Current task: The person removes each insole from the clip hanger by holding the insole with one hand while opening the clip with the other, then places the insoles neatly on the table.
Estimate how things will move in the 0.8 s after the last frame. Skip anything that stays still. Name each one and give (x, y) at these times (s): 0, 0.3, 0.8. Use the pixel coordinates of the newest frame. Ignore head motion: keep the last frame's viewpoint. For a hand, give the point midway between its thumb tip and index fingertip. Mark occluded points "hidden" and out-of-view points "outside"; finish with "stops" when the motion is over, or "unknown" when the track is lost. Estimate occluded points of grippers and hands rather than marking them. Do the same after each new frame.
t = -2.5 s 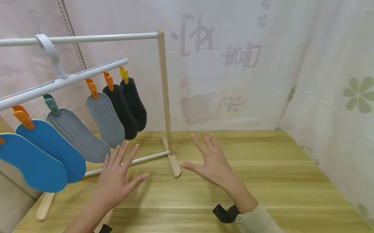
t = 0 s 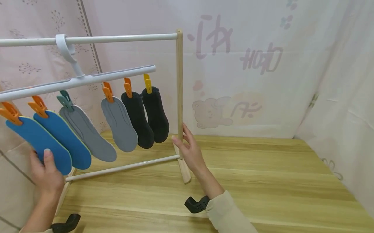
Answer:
wooden drying rack with white rails: (100, 107) (100, 107) (92, 111)
blue insole: (42, 144) (45, 143) (33, 146)

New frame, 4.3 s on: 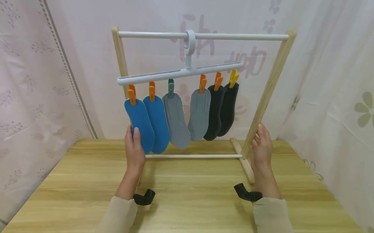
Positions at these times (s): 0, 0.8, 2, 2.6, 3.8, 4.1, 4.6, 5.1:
blue insole: (141, 125) (140, 126) (140, 126) (140, 126) (141, 133) (141, 134) (142, 136) (134, 142)
left hand: (143, 125) (131, 117) (135, 92) (142, 86) (143, 85) (143, 82) (143, 80) (142, 77)
right hand: (266, 123) (256, 119) (174, 140) (163, 136) (153, 136) (154, 136) (154, 137) (147, 142)

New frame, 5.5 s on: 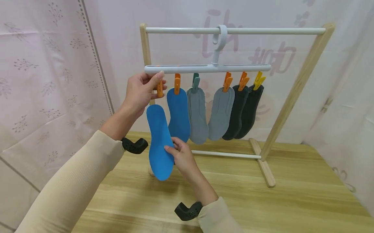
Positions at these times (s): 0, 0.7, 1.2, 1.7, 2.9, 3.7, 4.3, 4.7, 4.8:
blue insole: (160, 142) (162, 150) (164, 154) (166, 157) (167, 164) (161, 170) stops
left hand: (169, 73) (169, 75) (170, 77) (171, 78) (172, 79) stops
right hand: (171, 143) (173, 150) (175, 153) (177, 156) (178, 162) (171, 168) stops

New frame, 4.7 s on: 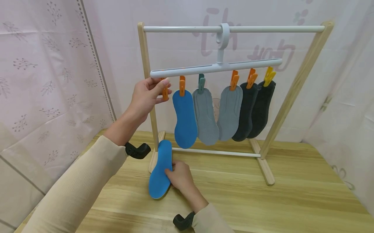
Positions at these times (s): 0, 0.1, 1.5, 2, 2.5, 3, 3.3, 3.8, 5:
blue insole: (185, 119) (185, 119) (185, 119) (185, 119) (185, 119) (185, 119) (188, 121) (185, 122) (180, 128)
left hand: (174, 80) (174, 80) (174, 82) (175, 84) (175, 84) (176, 86) stops
right hand: (173, 168) (173, 168) (175, 165) (180, 154) (189, 140) (198, 136) (199, 135) (198, 135) (194, 138)

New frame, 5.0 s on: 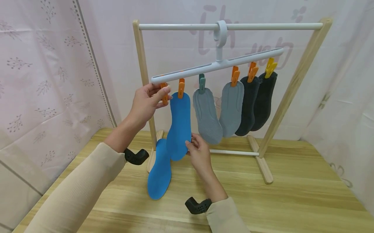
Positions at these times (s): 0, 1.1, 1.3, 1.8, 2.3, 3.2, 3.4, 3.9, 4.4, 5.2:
orange clip: (165, 95) (161, 92) (160, 89) (159, 85) stops
left hand: (174, 86) (171, 88) (170, 92) (170, 109) (177, 111) (184, 102) (184, 97) (180, 87) (182, 80) (188, 77)

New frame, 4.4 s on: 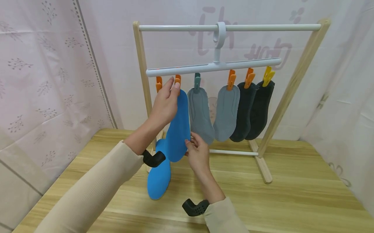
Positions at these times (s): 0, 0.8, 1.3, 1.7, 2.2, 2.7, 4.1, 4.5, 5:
blue insole: (179, 127) (179, 127) (179, 127) (178, 127) (177, 128) (178, 128) (186, 145) (185, 153) (183, 158)
right hand: (193, 135) (193, 136) (192, 135) (189, 135) (189, 136) (189, 136) (199, 152) (198, 159) (195, 163)

